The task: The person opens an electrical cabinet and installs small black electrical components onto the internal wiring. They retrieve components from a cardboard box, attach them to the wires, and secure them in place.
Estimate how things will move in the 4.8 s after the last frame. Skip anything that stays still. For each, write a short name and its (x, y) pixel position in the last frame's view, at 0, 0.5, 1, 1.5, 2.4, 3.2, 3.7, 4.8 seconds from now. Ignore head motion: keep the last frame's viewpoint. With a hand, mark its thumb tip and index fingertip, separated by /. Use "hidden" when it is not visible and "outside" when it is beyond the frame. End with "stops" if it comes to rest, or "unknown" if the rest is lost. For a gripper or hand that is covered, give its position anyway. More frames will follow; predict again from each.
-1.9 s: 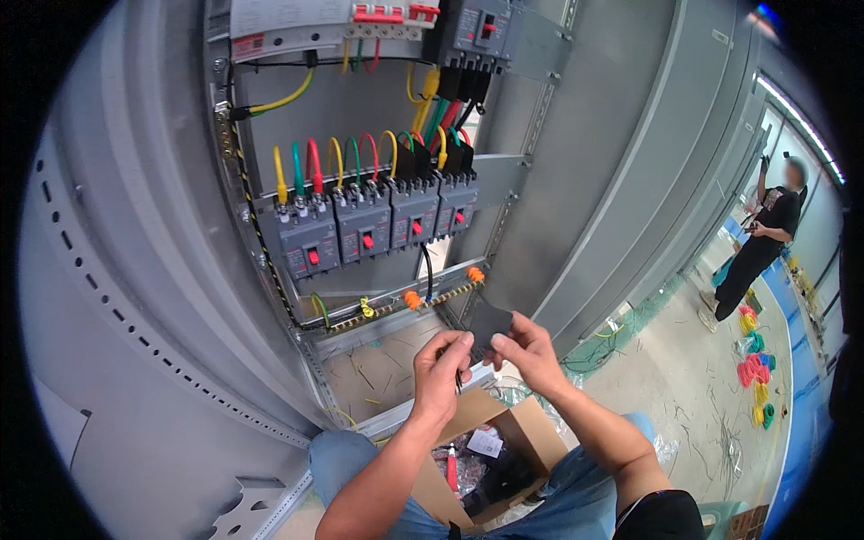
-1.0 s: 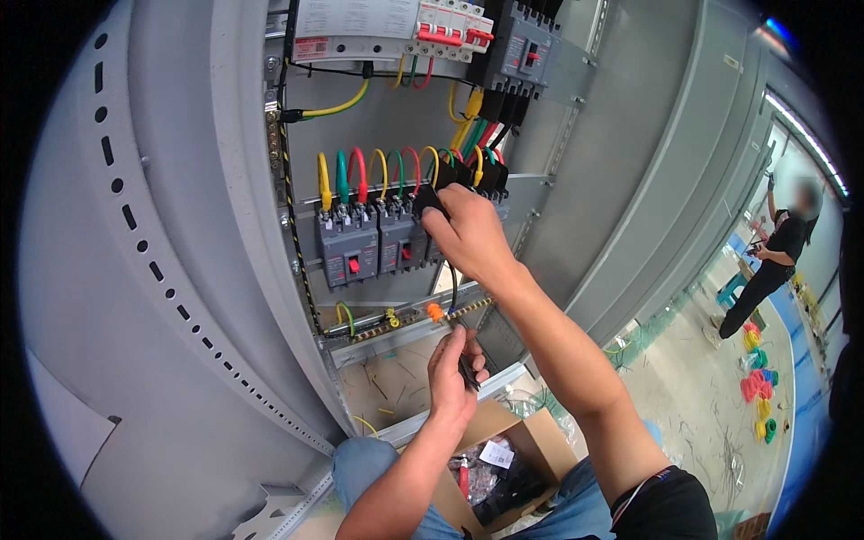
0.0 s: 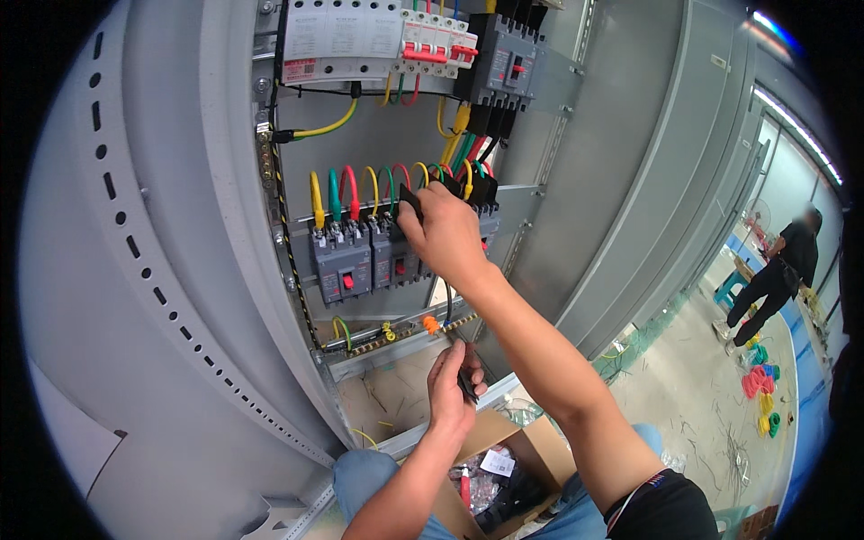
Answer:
black insulating barrier plate: hidden hidden hidden hidden hidden (523, 370) (516, 362) (398, 211)
black insulating barrier plate: (466, 385) (470, 382) (470, 379) (470, 387) (495, 405) (491, 412) (484, 393) (460, 384)
left hand: (457, 344)/(473, 349) (456, 344)/(465, 352) (458, 344)/(465, 354) (454, 348)/(473, 352) (491, 373)/(505, 374) (502, 379)/(501, 380) (505, 379)/(499, 379) (466, 351)/(466, 346)
right hand: (401, 208)/(420, 210) (392, 180)/(425, 129) (365, 167)/(388, 129) (481, 410)/(470, 352) (508, 411)/(494, 383) (540, 352)/(514, 365) (521, 370)/(527, 345) (413, 222)/(405, 196)

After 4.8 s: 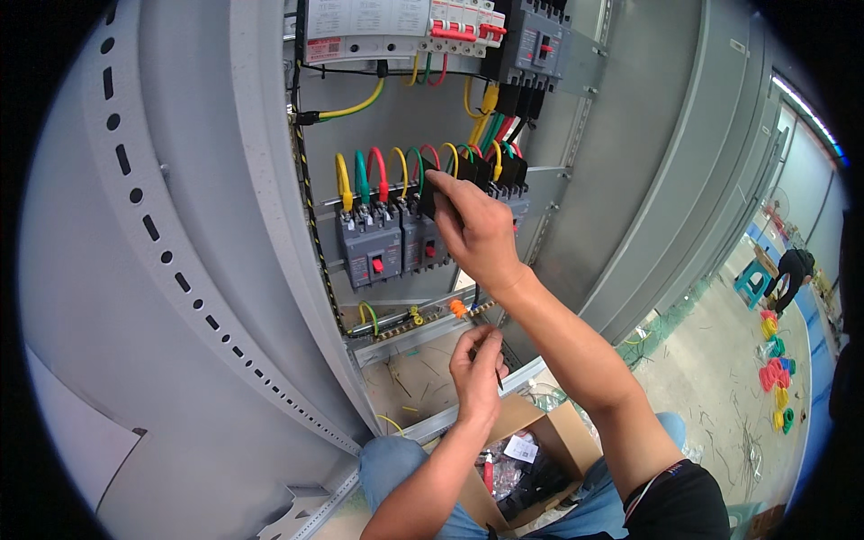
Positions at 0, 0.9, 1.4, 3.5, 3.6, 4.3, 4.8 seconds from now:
black insulating barrier plate: hidden hidden hidden (425, 238) (420, 233) (397, 213) (386, 190)
black insulating barrier plate: (490, 367) (499, 364) (493, 365) (470, 352) (471, 353) (476, 355) (480, 354)
left hand: (496, 334)/(497, 329) (496, 334)/(496, 333) (492, 336)/(492, 331) (457, 318)/(466, 318) (459, 318)/(467, 318) (468, 320)/(473, 327) (472, 324)/(478, 329)
right hand: (444, 202)/(437, 175) (382, 154)/(403, 106) (430, 171)/(469, 108) (437, 242)/(441, 222) (430, 233)/(432, 211) (397, 215)/(397, 192) (373, 196)/(385, 159)

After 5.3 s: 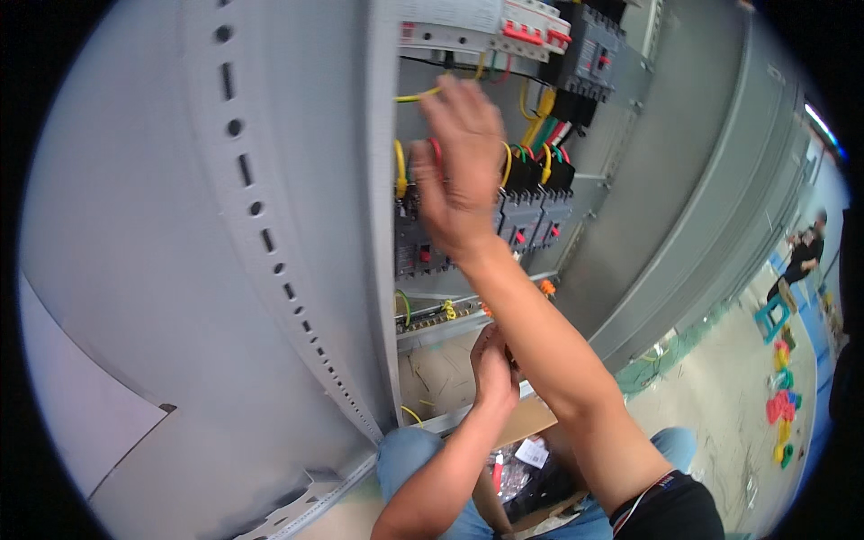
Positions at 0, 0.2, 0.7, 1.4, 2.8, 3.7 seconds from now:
black insulating barrier plate: (510, 359) (512, 359) (515, 358) (519, 321) (435, 197) hidden
left hand: (503, 322)/(511, 322) (502, 324)/(509, 328) (506, 319)/(515, 329) (484, 304)/(529, 317) (485, 311)/(495, 315) (435, 308)/(453, 298)
right hand: (416, 146)/(426, 98) (412, 150)/(418, 93) (387, 140)/(385, 102) (539, 328)/(531, 329) (440, 217)/(458, 225) (379, 222)/(405, 223)

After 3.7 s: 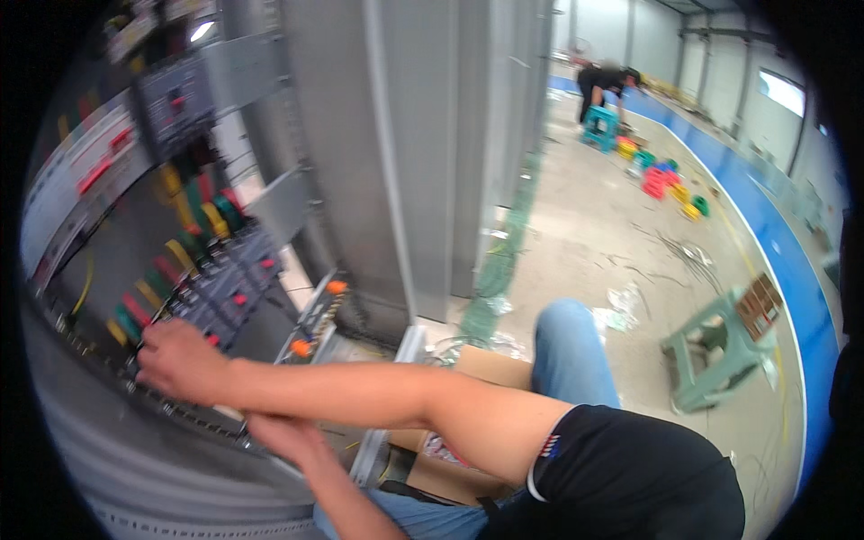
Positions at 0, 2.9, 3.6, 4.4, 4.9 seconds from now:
right hand: (147, 382)/(160, 367) (506, 319)/(502, 311) (501, 322)/(496, 313) (512, 320)/(507, 309) (501, 324)/(496, 313)

